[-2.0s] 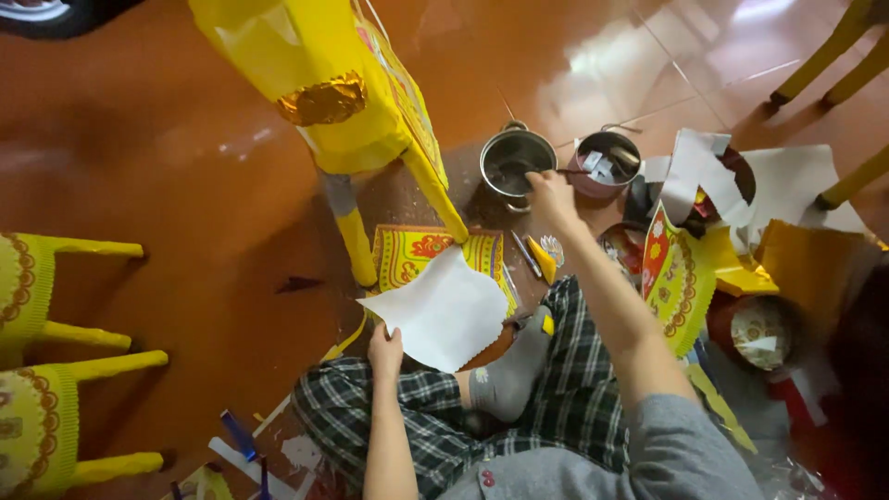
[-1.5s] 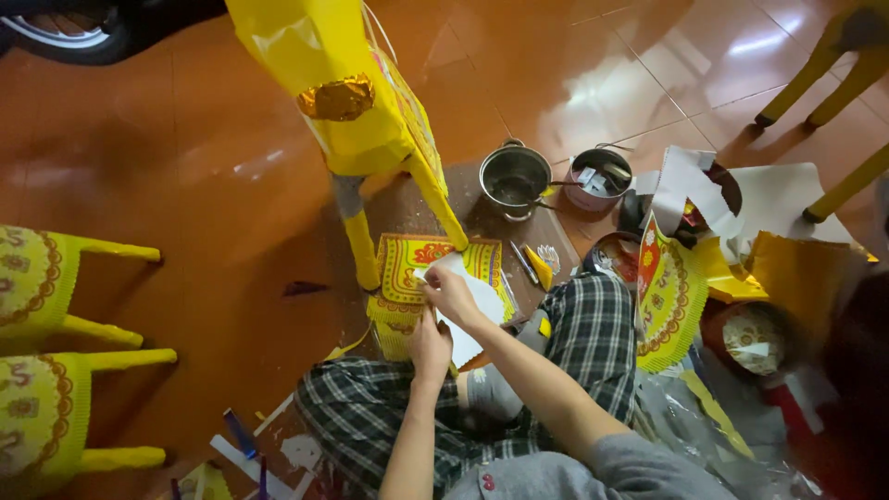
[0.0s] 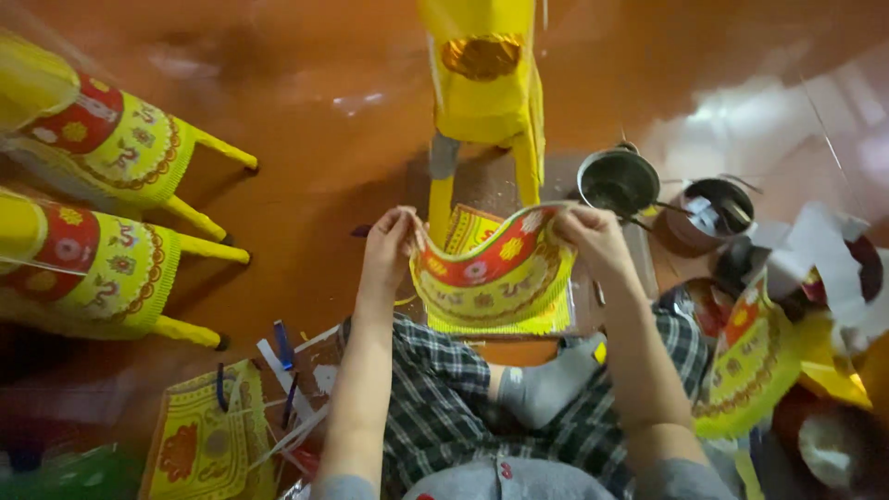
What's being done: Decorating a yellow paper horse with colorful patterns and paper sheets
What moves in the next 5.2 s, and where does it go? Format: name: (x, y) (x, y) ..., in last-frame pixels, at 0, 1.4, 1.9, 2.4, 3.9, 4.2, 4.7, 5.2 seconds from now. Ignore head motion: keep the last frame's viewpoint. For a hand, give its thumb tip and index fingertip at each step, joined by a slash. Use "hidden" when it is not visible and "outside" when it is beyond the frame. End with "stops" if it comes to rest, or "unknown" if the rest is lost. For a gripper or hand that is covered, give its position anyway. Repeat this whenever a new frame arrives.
curved red and yellow dragon-patterned paper with white back: (489, 278) (479, 161) (480, 156) (481, 163) (478, 135) (478, 135) (485, 137) (490, 154)
left hand: (410, 213)/(413, 210) (416, 83)/(421, 92) (428, 61)/(435, 70) (427, 71)/(432, 73) (420, 47)/(413, 41) (421, 86)/(405, 47) (429, 96)/(444, 74) (435, 115)/(451, 109)
right hand: (558, 218)/(559, 229) (555, 80)/(554, 73) (544, 68)/(546, 54) (540, 67)/(543, 48) (584, 33)/outside (533, 100)/(544, 91) (515, 95)/(535, 73) (566, 102)/(569, 77)

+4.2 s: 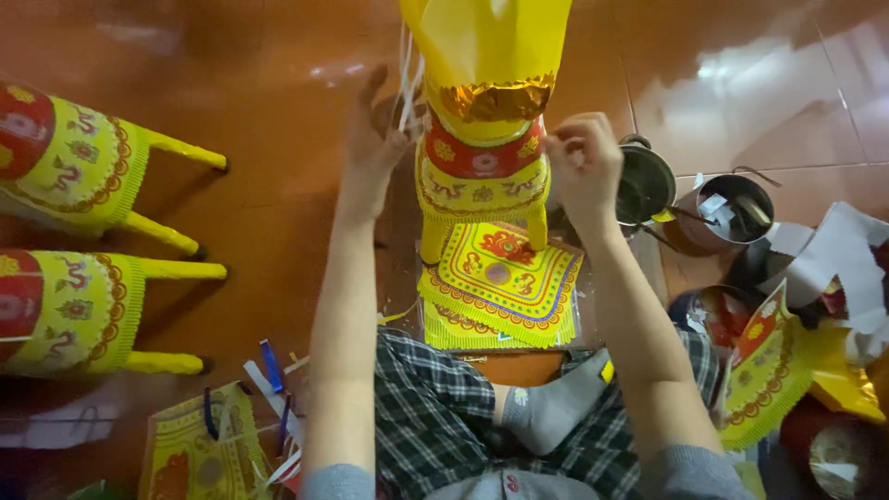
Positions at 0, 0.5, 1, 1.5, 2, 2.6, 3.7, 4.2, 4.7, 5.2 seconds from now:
yellow paper horse: (486, 97) (492, 109) (494, 107) (470, 113) (479, 112) (481, 125) (476, 115) (472, 103) (491, 119) (486, 182)
curved red and yellow dragon-patterned paper with white back: (483, 176) (490, 174) (493, 182) (483, 185) (474, 190) (480, 183) (480, 183) (507, 183) (493, 222) (493, 222)
left hand: (411, 129)/(387, 71) (421, 132)/(438, 98) (427, 143)/(446, 129) (422, 204)/(413, 190) (567, 183)/(563, 162) (441, 251)/(422, 230) (428, 214)/(415, 187) (425, 210)/(416, 186) (450, 258)/(435, 221) (450, 288)/(428, 252)
right hand: (549, 132)/(563, 123) (526, 127)/(552, 100) (587, 125)/(588, 90) (544, 184)/(555, 164) (543, 197)/(555, 172) (567, 181)/(569, 155) (425, 282)/(394, 255) (435, 250)/(436, 217) (532, 231)/(559, 187) (532, 267)/(542, 249)

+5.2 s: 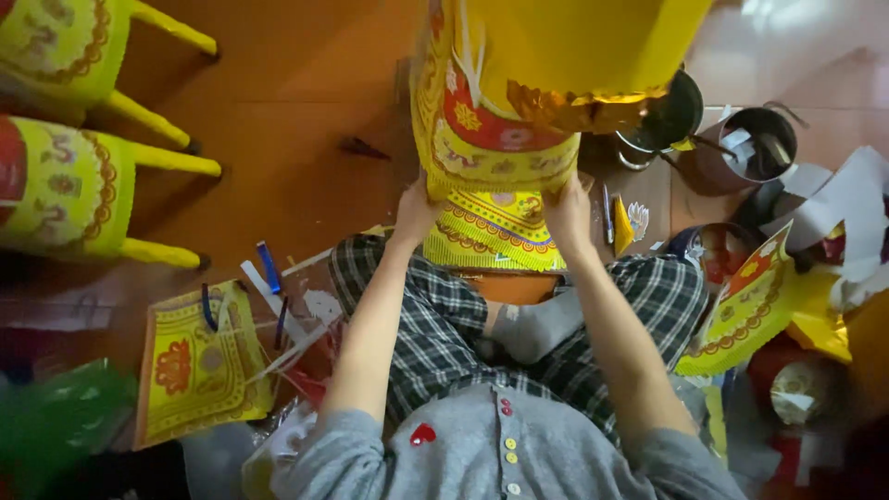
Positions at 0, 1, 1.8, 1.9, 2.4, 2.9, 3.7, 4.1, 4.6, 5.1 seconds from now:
yellow paper horse: (514, 76) (518, 124) (518, 124) (530, 129) (535, 126) (534, 143) (526, 147) (505, 77) (532, 59) (553, 71)
left hand: (457, 204)/(437, 165) (434, 256)/(435, 249) (477, 243)/(397, 64) (517, 222)/(412, 57) (532, 192)/(455, 58) (539, 155)/(402, 12) (426, 176)/(352, 66) (441, 226)/(424, 183) (434, 214)/(433, 183) (436, 94)/(442, 59)
right hand: (543, 190)/(556, 171) (632, 69)/(720, 20) (612, 201)/(754, 136) (592, 169)/(718, 68) (576, 170)/(611, 97) (580, 139)/(595, 14) (657, 166)/(656, 111) (527, 210)/(545, 168) (549, 206)/(557, 195) (578, 221)/(580, 211)

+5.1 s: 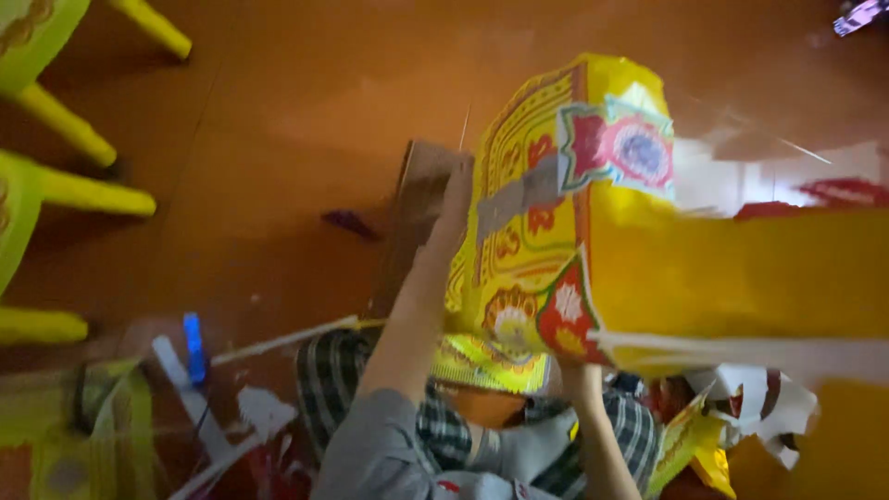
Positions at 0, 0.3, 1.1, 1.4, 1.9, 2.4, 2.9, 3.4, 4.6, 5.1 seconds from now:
yellow paper horse: (611, 243) (608, 245) (620, 246) (640, 277) (653, 309) (653, 309) (764, 371) (760, 369) (781, 375) (769, 377)
thin dark glue brush: hidden hidden hidden hidden (682, 308) (617, 319) outside outside hidden hidden
left hand: (457, 195)/(473, 165) (478, 160)/(481, 162) (448, 214)/(440, 201) (391, 299)/(388, 291) (420, 365)/(416, 358) (609, 461)/(600, 404) outside/(798, 407) outside/(827, 419) outside/(869, 476) outside/(878, 482)
right hand: (555, 344)/(557, 335) (553, 362)/(550, 335) (541, 332)/(547, 332) (545, 336)/(544, 327) (617, 301)/(616, 298) (594, 326)/(588, 319) (836, 438)/(832, 425) (821, 419)/(834, 407) outside outside

